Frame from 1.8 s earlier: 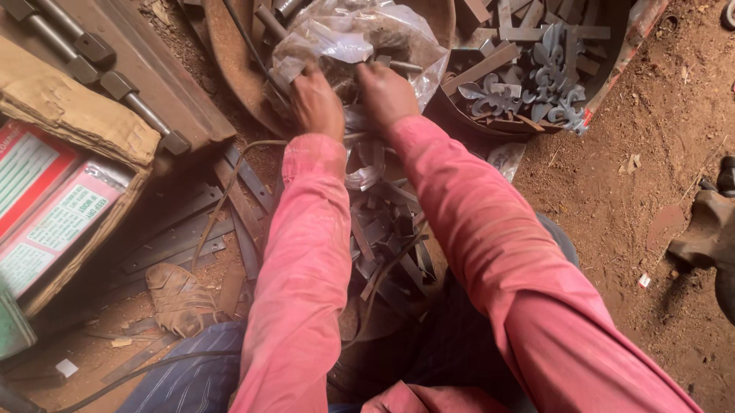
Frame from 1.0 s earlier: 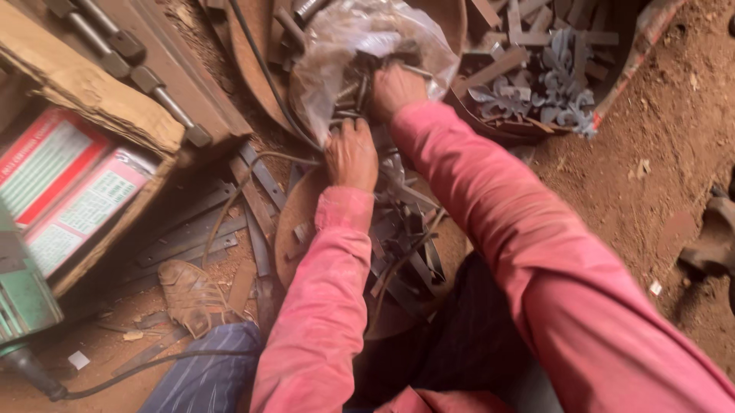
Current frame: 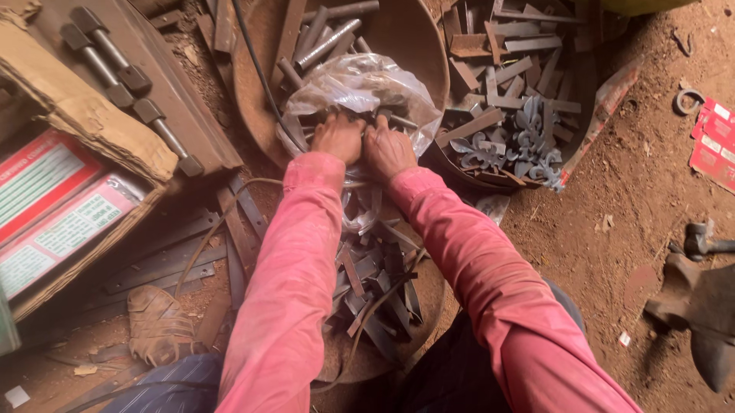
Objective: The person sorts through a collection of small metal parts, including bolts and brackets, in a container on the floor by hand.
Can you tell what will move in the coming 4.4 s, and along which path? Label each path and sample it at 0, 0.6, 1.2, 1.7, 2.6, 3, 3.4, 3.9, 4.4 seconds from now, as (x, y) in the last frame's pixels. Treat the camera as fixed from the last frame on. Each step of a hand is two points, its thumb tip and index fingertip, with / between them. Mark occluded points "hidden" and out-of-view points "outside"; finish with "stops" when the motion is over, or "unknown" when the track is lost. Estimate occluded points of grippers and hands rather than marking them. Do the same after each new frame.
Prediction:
steel hinge pin with block ends: hidden hidden hidden (312, 113) (355, 130) (353, 127) (349, 133) (359, 132) (350, 130)
left hand: (357, 134)/(358, 128) (355, 116)/(353, 111) (344, 94)/(347, 89) (297, 102)/(306, 96) (343, 111)/(352, 103) (365, 152)/(342, 103) (343, 152)/(338, 106) (344, 143)/(351, 124) (320, 149)/(341, 130)
right hand: (372, 135)/(375, 137) (459, 117)/(441, 116) (392, 127)/(387, 124) (353, 136)/(359, 115) (369, 137)/(362, 138) (371, 141)/(374, 134) (385, 143)/(377, 115) (381, 134)/(371, 112) (364, 145)/(358, 130)

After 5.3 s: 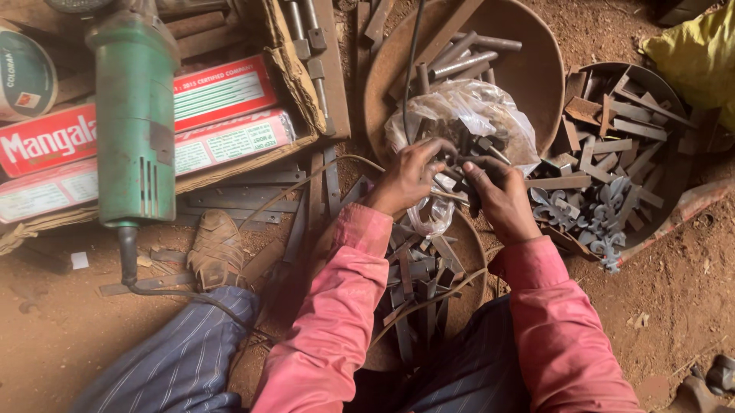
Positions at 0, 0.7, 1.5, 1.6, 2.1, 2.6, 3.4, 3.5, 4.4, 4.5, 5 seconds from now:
steel hinge pin with block ends: (311, 17) (311, 17) (330, 8) (333, 7) (347, 192) (288, 186) (267, 183) (275, 183) (292, 233) (264, 244) (258, 237)
steel hinge pin with block ends: (322, 98) (322, 98) (322, 98) (322, 98) (322, 98) (331, 110) (344, 129) (369, 124) (280, 227) (254, 242) (251, 232)
steel hinge pin with block ends: (456, 166) (431, 186) (293, 180) (301, 166) (323, 162) (244, 165) (225, 167) (236, 167) (259, 210) (233, 225) (226, 222)
left hand: (440, 166)/(452, 153) (444, 208)/(432, 147) (255, 191)/(321, 143) (246, 181)/(317, 133) (262, 174)/(327, 127) (181, 200)/(234, 130) (173, 197)/(217, 138) (183, 189)/(233, 144) (227, 219)/(267, 189) (198, 236)/(243, 207) (205, 239)/(239, 206)
right hand: (466, 165)/(459, 166) (437, 185)/(429, 182) (332, 52)/outside (335, 50)/outside (366, 215)/(361, 125) (334, 118)/(310, 45) (349, 128)/(348, 112) (354, 124)/(360, 109) (332, 209)/(327, 181) (302, 207)/(294, 182) (288, 189)/(287, 175)

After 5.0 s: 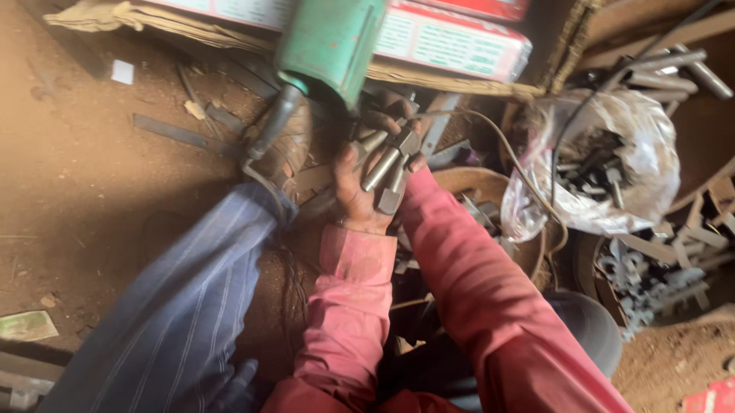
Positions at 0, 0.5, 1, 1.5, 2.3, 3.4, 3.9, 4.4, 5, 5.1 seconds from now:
steel hinge pin with block ends: (397, 178) hidden hidden hidden hidden (500, 206) (490, 228) (604, 251) hidden hidden
steel hinge pin with block ends: (384, 165) (504, 191) (528, 204) (513, 202) (522, 205) (510, 200) (488, 221) (635, 223) hidden hidden
steel hinge pin with block ends: (370, 142) (468, 169) hidden hidden hidden (444, 182) (442, 191) hidden hidden hidden
left hand: (342, 152)/(388, 129) (469, 169)/(489, 146) (477, 178)/(494, 157) (492, 163)/(474, 150) (484, 194)/(467, 172) (418, 172)/(459, 164) (420, 162)/(463, 158) (532, 142)/(570, 164) unknown
right hand: (386, 119)/(393, 104) (475, 245)/(493, 235) (504, 242)/(539, 236) (506, 247)/(534, 235) (508, 248)/(538, 243) (481, 268)/(527, 233) outside (640, 153)/outside outside outside

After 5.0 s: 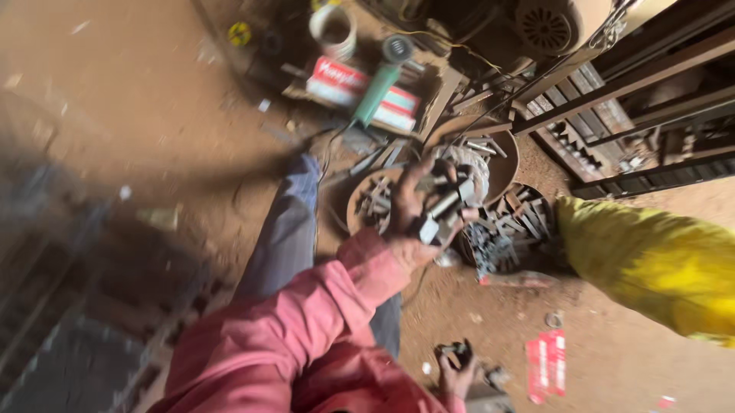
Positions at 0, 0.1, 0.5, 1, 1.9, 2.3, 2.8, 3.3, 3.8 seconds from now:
steel hinge pin with block ends: (455, 352) (455, 378) (483, 373) (209, 125) outside outside outside outside outside
steel hinge pin with block ends: (444, 206) (423, 235) (214, 267) outside outside outside outside outside outside
left hand: (427, 160)/(447, 174) (397, 182)/(423, 197) (168, 211)/(200, 224) outside outside outside outside outside outside
right hand: (443, 343)/(469, 329) (442, 371)/(468, 355) (468, 358)/(494, 333) (219, 137)/(216, 81) outside outside outside outside outside

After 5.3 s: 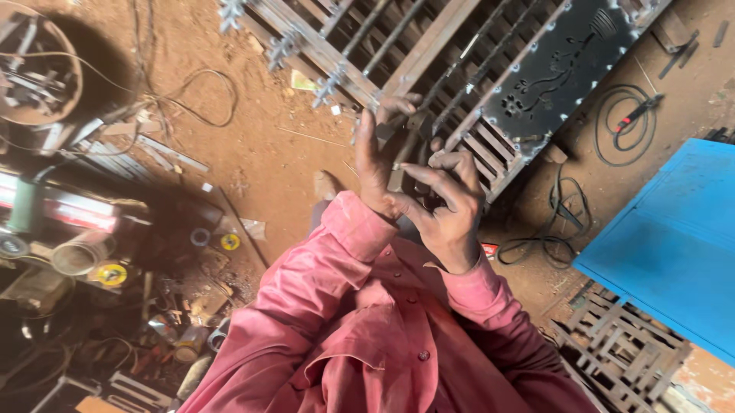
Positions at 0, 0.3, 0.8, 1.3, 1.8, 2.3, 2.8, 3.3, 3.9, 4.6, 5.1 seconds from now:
steel hinge pin with block ends: hidden hidden (420, 103) (411, 68) outside outside outside stops
steel hinge pin with block ends: (408, 147) (373, 136) (394, 66) (391, 25) outside outside outside outside outside outside (406, 5)
steel hinge pin with block ends: hidden hidden (376, 53) (377, 7) outside outside outside outside outside hidden hidden
left hand: (360, 112)/(404, 111) (319, 111)/(370, 105) (326, 41)/(387, 32) outside outside outside outside outside outside outside outside
right hand: (387, 198)/(409, 164) (367, 180)/(384, 154) (402, 151)/(465, 53) (382, 93)/outside outside outside outside outside outside outside (395, 28)/(411, 3)

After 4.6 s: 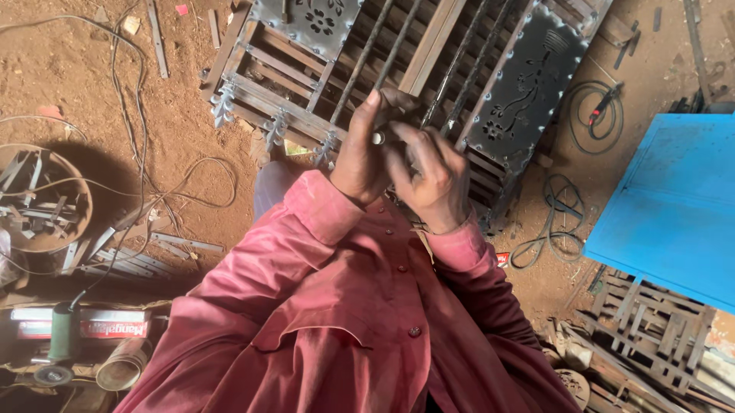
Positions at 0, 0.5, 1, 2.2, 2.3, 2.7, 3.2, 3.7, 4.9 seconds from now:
steel hinge pin with block ends: (385, 135) (418, 138) (463, 136) (444, 136) (446, 140) (447, 140) (483, 249) (543, 296) outside
left hand: (368, 96)/(402, 105) (392, 107)/(417, 109) (420, 134)/(425, 133) (404, 117)/(418, 117) (406, 119)/(417, 122) (413, 125)/(419, 129) (469, 212)/(479, 212) (475, 249)/(471, 236) (583, 276)/(569, 277)
right hand: (393, 145)/(399, 120) (409, 151)/(421, 134) (451, 137)/(449, 124) (472, 160)/(492, 139) (472, 160)/(488, 141) (468, 161)/(483, 136) (477, 291)/(510, 205) (494, 310)/(580, 274) outside

